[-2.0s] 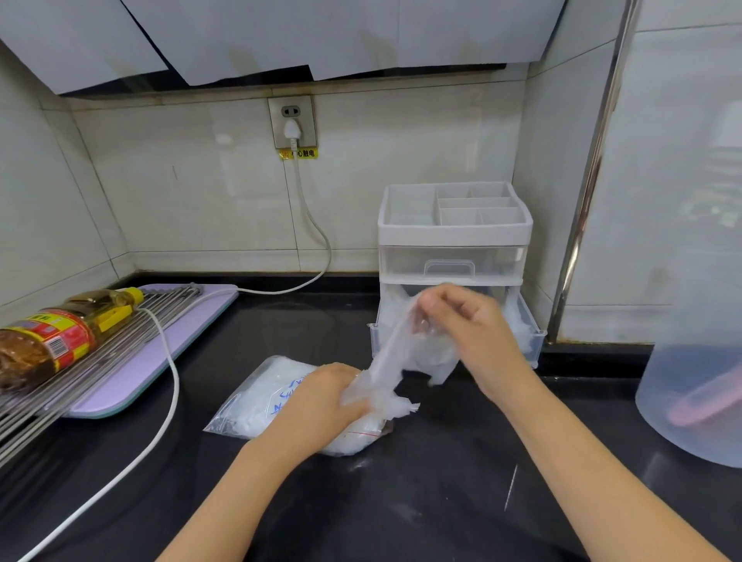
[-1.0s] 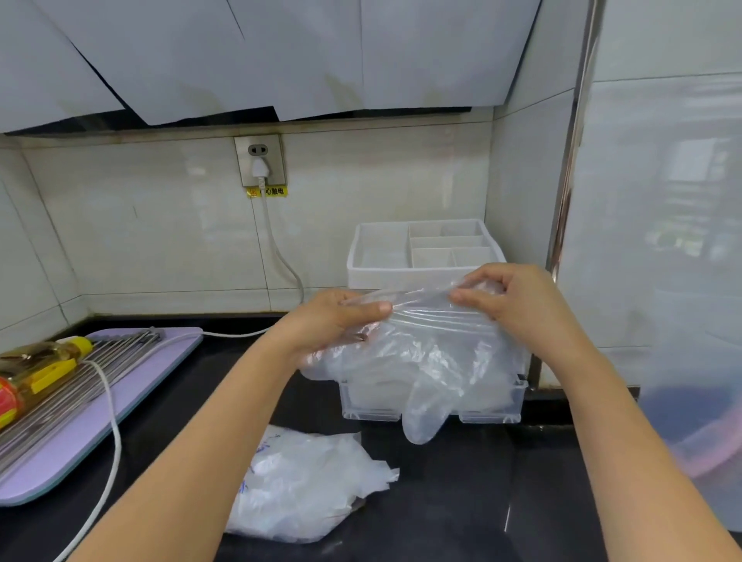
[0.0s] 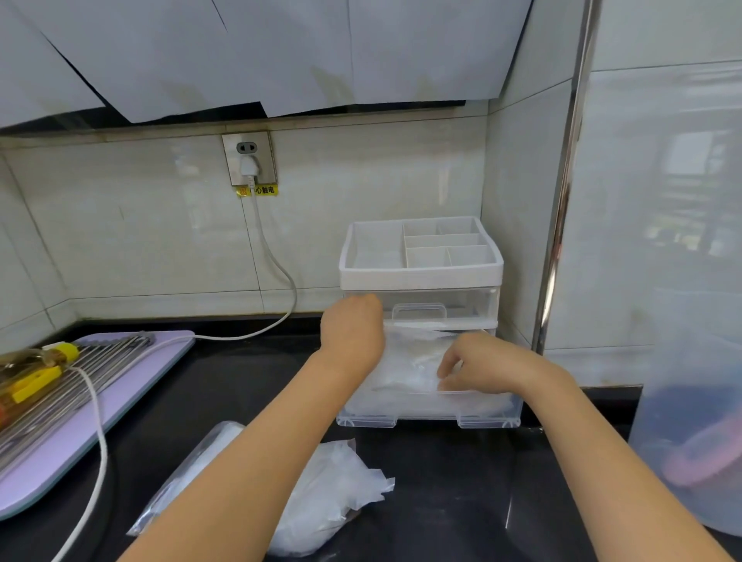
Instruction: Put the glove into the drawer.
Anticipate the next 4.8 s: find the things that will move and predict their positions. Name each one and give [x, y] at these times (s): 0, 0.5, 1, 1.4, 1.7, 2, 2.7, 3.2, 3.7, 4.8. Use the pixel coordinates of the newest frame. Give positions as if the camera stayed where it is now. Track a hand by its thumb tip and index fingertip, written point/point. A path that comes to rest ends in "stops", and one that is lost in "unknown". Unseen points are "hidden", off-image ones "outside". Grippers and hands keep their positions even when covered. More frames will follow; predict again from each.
clear plastic glove: [415, 362] [427, 358] [423, 364] [418, 362] [375, 382] [375, 382] hidden hidden hidden hidden
clear plastic glove: hidden hidden hidden hidden hidden hidden [330, 467] [421, 419] [461, 391] [425, 372]
left hand: [366, 324]/[370, 318] [434, 382]/[439, 389] [407, 386]/[393, 376] [412, 378]/[398, 348] [378, 340]/[337, 366] [315, 448]/[301, 447] [335, 459]/[336, 445] [306, 389]/[328, 347] [422, 374]/[416, 376] [395, 354]/[386, 358]
right hand: [439, 383]/[442, 378] [443, 379]/[436, 386] [431, 381]/[446, 379] [427, 358]/[442, 349] [380, 384]/[383, 366] [327, 469]/[324, 434] [342, 400]/[339, 409] [435, 291]/[438, 304] [474, 259]/[475, 277] [460, 353]/[436, 360]

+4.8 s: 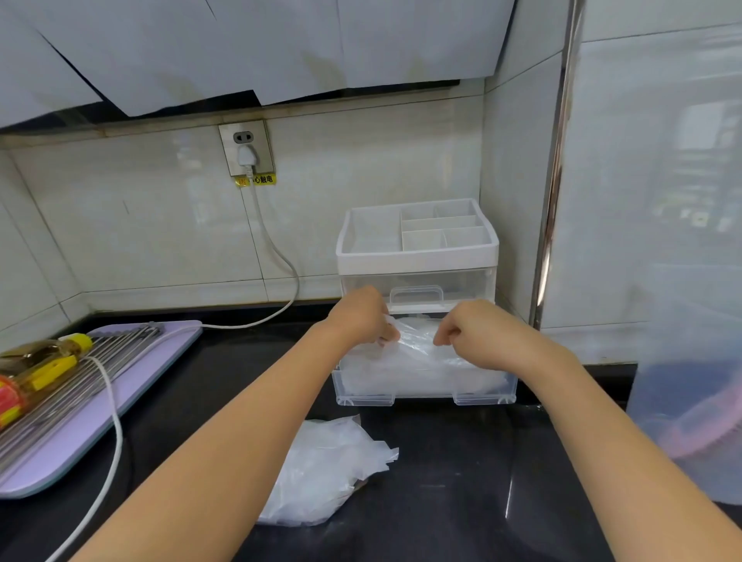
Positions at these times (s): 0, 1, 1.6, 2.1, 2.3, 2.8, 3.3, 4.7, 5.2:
clear plastic glove: hidden hidden hidden hidden hidden [349, 456] [343, 444] [422, 321] [426, 336]
left hand: [394, 336]/[384, 340] [403, 367]/[418, 354] [384, 369]/[386, 344] [372, 332]/[396, 307] [351, 344]/[359, 323] [350, 482]/[343, 430] [339, 444]/[339, 435] [379, 290]/[380, 298] [378, 311]/[371, 321]
right hand: [455, 332]/[433, 340] [458, 356]/[448, 363] [467, 348]/[462, 361] [438, 316]/[424, 326] [383, 364]/[358, 356] [364, 470]/[349, 445] [344, 422]/[340, 427] [473, 247]/[479, 259] [474, 314]/[490, 313]

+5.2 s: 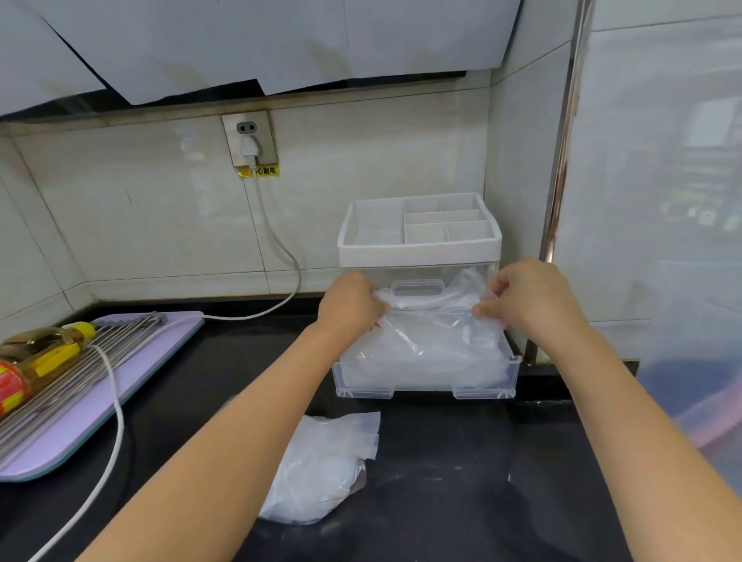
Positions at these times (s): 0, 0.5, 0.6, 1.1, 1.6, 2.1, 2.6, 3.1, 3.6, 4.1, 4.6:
clear plastic glove: [427, 330] [421, 338] [418, 336] [418, 328] [404, 305] [409, 311] [416, 325] [412, 320] [404, 294] [430, 328] [443, 342]
left hand: [379, 304]/[372, 314] [384, 318]/[374, 323] [389, 317]/[387, 320] [389, 308]/[396, 291] [390, 241]/[397, 248] [387, 281]/[381, 293] [359, 289]/[365, 300] [358, 296]/[348, 311] [358, 284]/[366, 293] [400, 274]/[411, 264] [421, 351]/[423, 335]
right hand: [476, 309]/[491, 308] [447, 324]/[435, 322] [457, 327]/[439, 326] [437, 311]/[448, 273] [428, 281]/[441, 285] [444, 262]/[429, 265] [447, 243]/[439, 265] [448, 282]/[459, 290] [439, 271]/[419, 273] [444, 291]/[451, 289] [447, 293]/[450, 282]

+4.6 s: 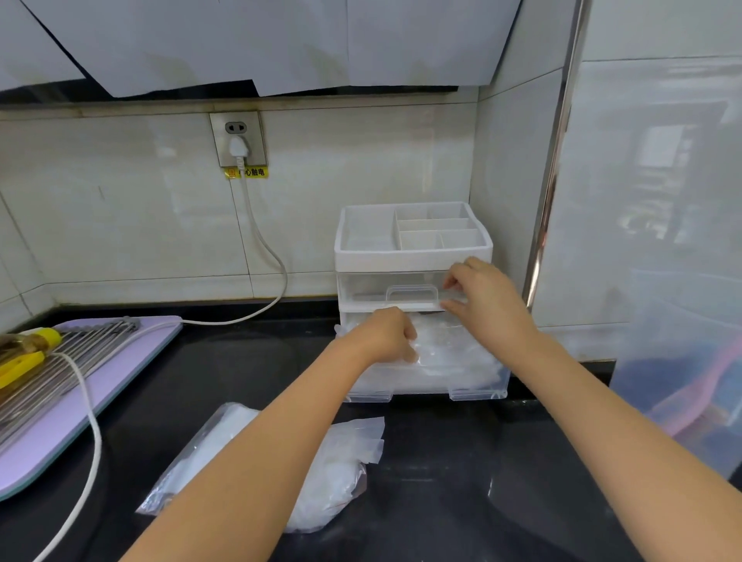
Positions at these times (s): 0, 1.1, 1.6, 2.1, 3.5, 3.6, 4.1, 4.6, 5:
clear plastic glove: [438, 345] [415, 344] [410, 348] [410, 348] hidden hidden hidden hidden hidden
clear plastic glove: hidden hidden [360, 443] [369, 401] [445, 354] [448, 351] [424, 329] [407, 346] [411, 332]
left hand: [416, 354]/[416, 339] [400, 344]/[395, 314] [361, 444]/[355, 416] [346, 450]/[329, 462] [437, 321]/[422, 323] [437, 346]/[427, 348] [393, 303]/[373, 313] [394, 304]/[388, 292] [430, 353]/[440, 355]
right hand: [443, 298]/[445, 287] [428, 320]/[435, 330] [358, 431]/[359, 432] [403, 340]/[394, 351] [479, 253]/[475, 273] [474, 252]/[471, 271] [489, 271]/[494, 272] [442, 348]/[437, 358] [444, 350]/[437, 357]

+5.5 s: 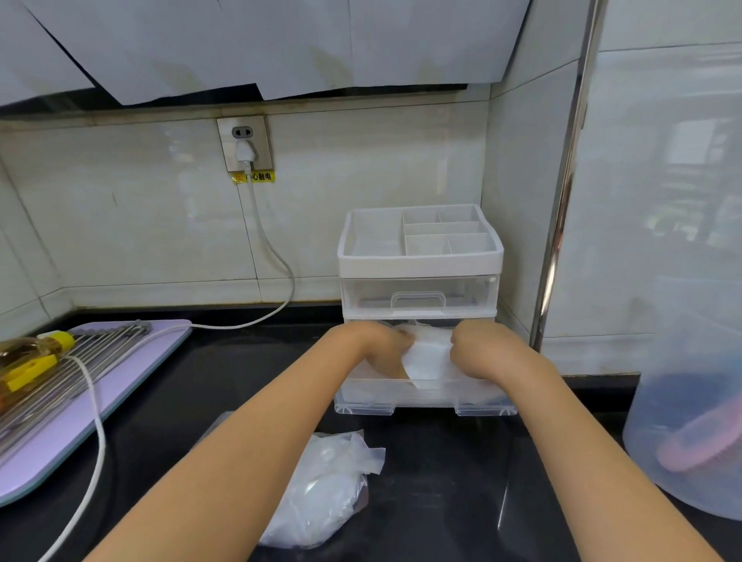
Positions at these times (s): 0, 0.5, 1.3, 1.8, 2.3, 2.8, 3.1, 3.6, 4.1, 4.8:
clear plastic glove: [427, 353] [422, 354] [413, 348] hidden hidden hidden hidden hidden hidden hidden
clear plastic glove: hidden hidden [349, 460] [371, 398] [432, 350] [423, 339] [428, 348] [411, 349] [429, 338] [426, 350]
left hand: [418, 379]/[410, 336] [364, 368]/[379, 350] [348, 473]/[349, 427] [348, 476]/[347, 459] [443, 392]/[398, 313] [385, 279]/[381, 285] [403, 289]/[400, 291] [407, 298]/[404, 293] [432, 360]/[437, 365] [438, 369]/[416, 343]
right hand: [471, 350]/[467, 365] [466, 355]/[464, 367] [363, 476]/[364, 431] [383, 348]/[380, 353] [446, 245]/[444, 261] [478, 258]/[481, 264] [478, 290]/[493, 282] [453, 348]/[423, 354] [456, 360]/[426, 375] [462, 357]/[461, 369]

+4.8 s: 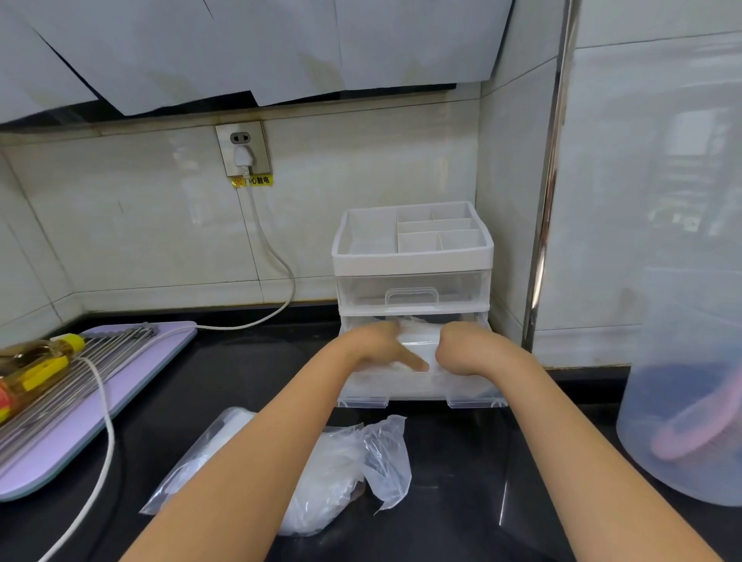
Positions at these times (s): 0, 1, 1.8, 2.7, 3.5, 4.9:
clear plastic glove: [386, 460] [384, 471] [388, 352] [414, 316] [404, 346] [412, 345]
left hand: [431, 363]/[411, 339] [336, 438]/[340, 439] [348, 380]/[330, 309] [363, 287]/[355, 315] [399, 306]/[402, 309] [404, 364]/[396, 354]
right hand: [454, 351]/[453, 362] [360, 475]/[361, 444] [387, 267]/[381, 278] [450, 275]/[453, 274] [455, 343]/[424, 341] [431, 346]/[426, 360]

